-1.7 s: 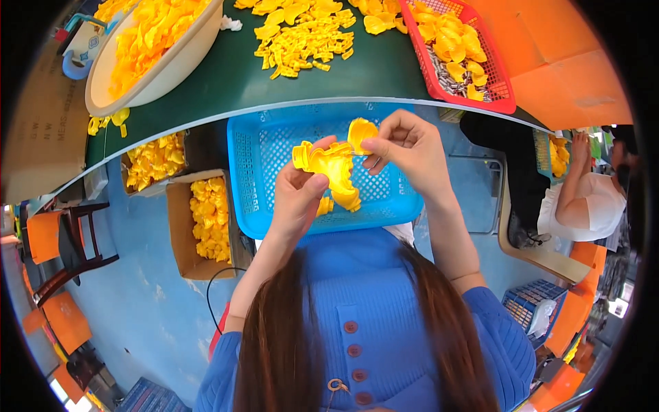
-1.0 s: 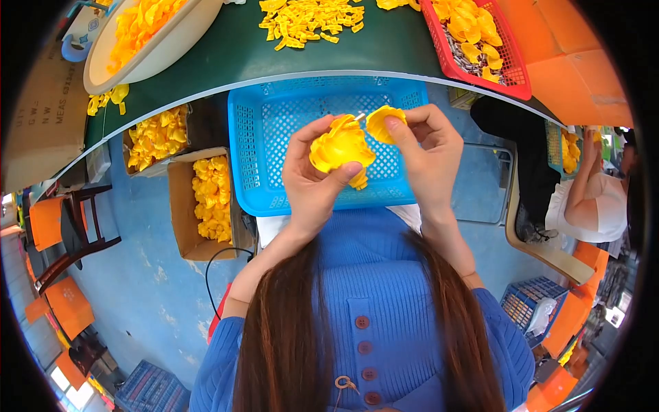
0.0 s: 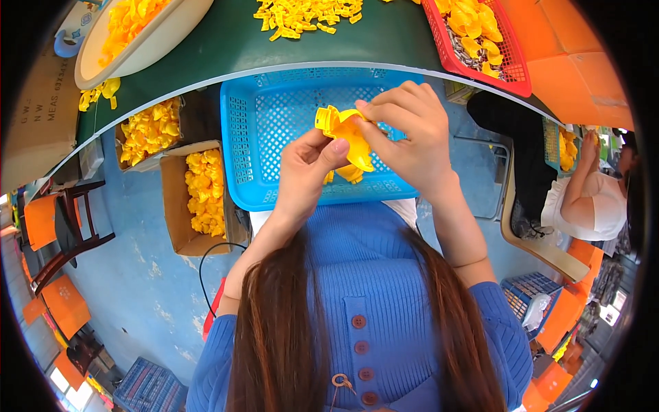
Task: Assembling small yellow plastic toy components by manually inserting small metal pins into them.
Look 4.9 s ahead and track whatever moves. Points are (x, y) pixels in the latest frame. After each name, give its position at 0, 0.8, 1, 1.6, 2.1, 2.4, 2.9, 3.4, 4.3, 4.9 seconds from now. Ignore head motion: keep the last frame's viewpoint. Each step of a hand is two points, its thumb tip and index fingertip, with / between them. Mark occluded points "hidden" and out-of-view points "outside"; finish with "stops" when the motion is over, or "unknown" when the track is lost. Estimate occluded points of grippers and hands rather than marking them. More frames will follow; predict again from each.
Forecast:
yellow toy shell half with metal pin: (347, 136) (345, 126) (337, 118) (235, 96) (228, 103) (219, 104) (288, 92) (315, 108) (336, 124) (333, 121)
rounded yellow plastic flap: (352, 119) (350, 115) (344, 106) (243, 86) (234, 94) (226, 95) (302, 84) hidden hidden hidden
yellow toy shell cover half: hidden hidden hidden hidden hidden hidden (384, 46) (381, 44) (348, 113) (347, 111)
left hand: (341, 141)/(349, 129) (335, 123)/(334, 105) (328, 129)/(319, 94) (262, 107)/(220, 78) (258, 112)/(214, 87) (253, 112)/(210, 87) (319, 116)/(286, 70) (343, 138)/(317, 82) (354, 153)/(343, 111) (353, 153)/(344, 113)
right hand: (368, 118)/(371, 112) (364, 118)/(365, 110) (354, 109)/(355, 106) (249, 84)/(254, 75) outside outside (393, 63)/(388, 51) (380, 67)/(383, 36) unknown

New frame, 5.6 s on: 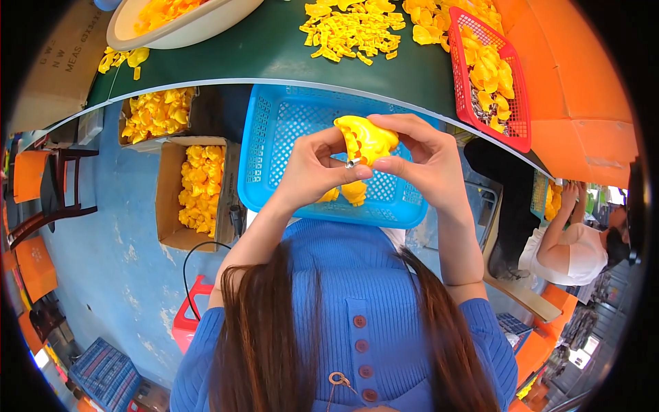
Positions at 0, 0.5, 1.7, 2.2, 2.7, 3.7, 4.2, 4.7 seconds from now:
yellow toy shell half with metal pin: (355, 143) (354, 143) (360, 143) (359, 144) (375, 160) (385, 108) stops
yellow toy shell cover half: (371, 138) (369, 138) (368, 138) (363, 140) (378, 158) (383, 109) stops
left hand: (369, 175)/(367, 139) (369, 174)/(366, 140) (359, 149)/(363, 133) (358, 161)/(347, 118) (371, 181)/(368, 141) (349, 182)/(318, 177) (336, 157)/(315, 157) (334, 147)/(317, 145)
right hand: (379, 167)/(375, 121) (375, 165)/(371, 121) (364, 166)/(372, 115) (369, 173)/(383, 130) (380, 162)/(374, 126) (364, 53)/(365, 55) outside (355, 8)/(351, 7)

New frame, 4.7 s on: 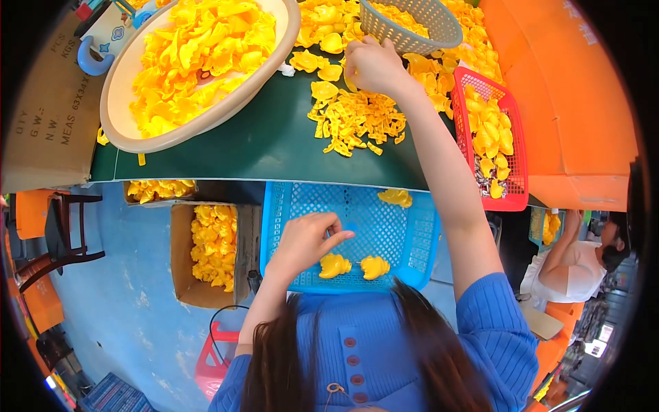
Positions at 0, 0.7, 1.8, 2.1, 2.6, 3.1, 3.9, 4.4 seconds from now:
yellow toy shell half: hidden (347, 138) (329, 197) (333, 206) (342, 213) (342, 213) (346, 216) (369, 218)
small yellow plastic clip: hidden hidden (372, 176) (380, 178) (351, 192) (349, 194) (364, 202) hidden
left hand: (349, 237)/(333, 234) (347, 210)/(327, 177) (316, 189)/(328, 169) (317, 195)/(333, 177) (313, 198)/(348, 195) (313, 197)/(349, 199) (326, 197)/(357, 201) (348, 202)/(377, 195)
right hand: (359, 75)/(354, 74) (354, 126)/(350, 129) (381, 190)/(382, 181) (381, 192)/(379, 181) (363, 200)/(359, 191) (363, 201)/(357, 191) (376, 219)/(367, 206) (478, 181)/(479, 168)

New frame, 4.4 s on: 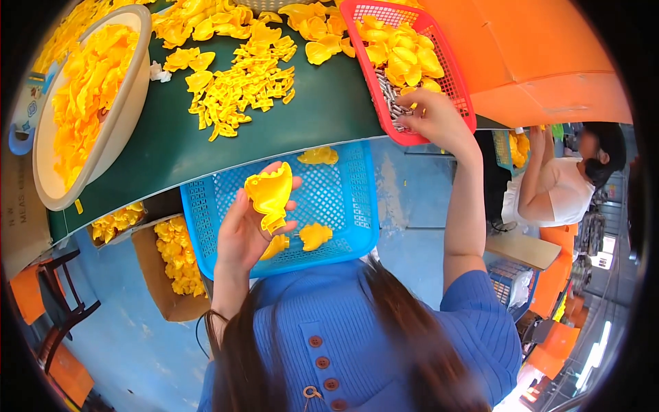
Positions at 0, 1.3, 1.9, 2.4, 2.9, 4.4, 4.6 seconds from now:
yellow toy shell half: (270, 195) (271, 198) (267, 196) (263, 200) (256, 196) (247, 201) (246, 201)
left hand: (237, 185)/(276, 167) (239, 190)/(274, 191) (261, 207)/(264, 167) (255, 205)/(267, 167) (251, 202)/(251, 170) (236, 212)/(246, 176) (236, 209)/(249, 175)
right hand: (402, 115)/(401, 100) (286, 178)/(274, 171) (285, 172)/(273, 166) (289, 176)/(277, 171) (290, 177)/(277, 173) (419, 93)/(416, 86) (431, 79)/(432, 72)

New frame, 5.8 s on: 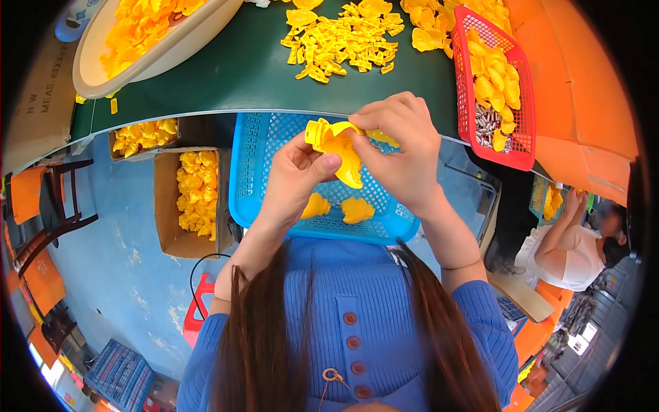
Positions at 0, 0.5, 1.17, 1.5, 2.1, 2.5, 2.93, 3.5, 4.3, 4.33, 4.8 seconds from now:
yellow toy shell half: (339, 152) (338, 152) (340, 152) (340, 151) (344, 156) (344, 155) (341, 156) (343, 150) (317, 142) (316, 143) (298, 147)
small metal pin: hidden hidden hidden hidden hidden hidden hidden (370, 159) (335, 168) (333, 168) (320, 173)
rounded yellow plastic flap: (345, 129) (339, 131) (344, 128) (343, 128) (348, 136) (344, 134) (340, 135) (351, 135) (329, 131) (329, 131) (344, 127)
left hand: (337, 156)/(339, 134) (335, 156)/(339, 136) (338, 155)/(341, 134) (337, 155)/(341, 137) (347, 165)/(346, 141) (350, 165)/(347, 139) (344, 164)/(342, 137) (338, 149)/(327, 123) (352, 164)/(314, 115) (352, 164)/(314, 115) (343, 171)/(297, 120)
right hand: (361, 133)/(361, 125) (356, 132)/(357, 125) (362, 130)/(363, 126) (358, 131)/(360, 126) (362, 142)/(366, 134) (363, 136)/(364, 131) (356, 138)/(360, 134) (356, 140)/(358, 136) (336, 139)/(344, 126) (337, 139)/(344, 126) (352, 131)/(356, 117)

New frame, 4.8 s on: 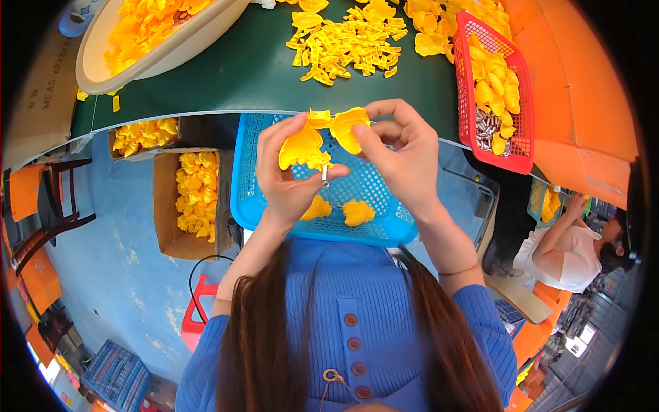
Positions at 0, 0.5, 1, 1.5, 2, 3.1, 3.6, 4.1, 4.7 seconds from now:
yellow toy shell half: (303, 147) (316, 156) (351, 162) (337, 158) (338, 155) (338, 141) (345, 141) (337, 137) (336, 137)
small metal pin: (324, 174) (339, 177) (379, 172) (372, 174) hidden hidden hidden hidden hidden
rounded yellow plastic flap: (349, 129) (335, 125) (347, 118) (370, 121) (350, 138) (347, 132) (353, 135) (346, 130) (345, 129)
left hand: (347, 172)/(303, 121) (358, 176)/(318, 129) (346, 191)/(324, 123) (339, 205)/(318, 113) (353, 204)/(313, 113) (357, 183)/(319, 110) (367, 183)/(328, 112) (357, 179)/(319, 108) (359, 180)/(317, 106)
right hand: (357, 133)/(361, 119) (343, 125)/(342, 116) (357, 113)/(355, 104) (383, 120)/(387, 101) (369, 134)/(375, 128) (367, 126)/(371, 125) (372, 131)/(381, 132) (365, 125)/(370, 123) (364, 125)/(369, 124)

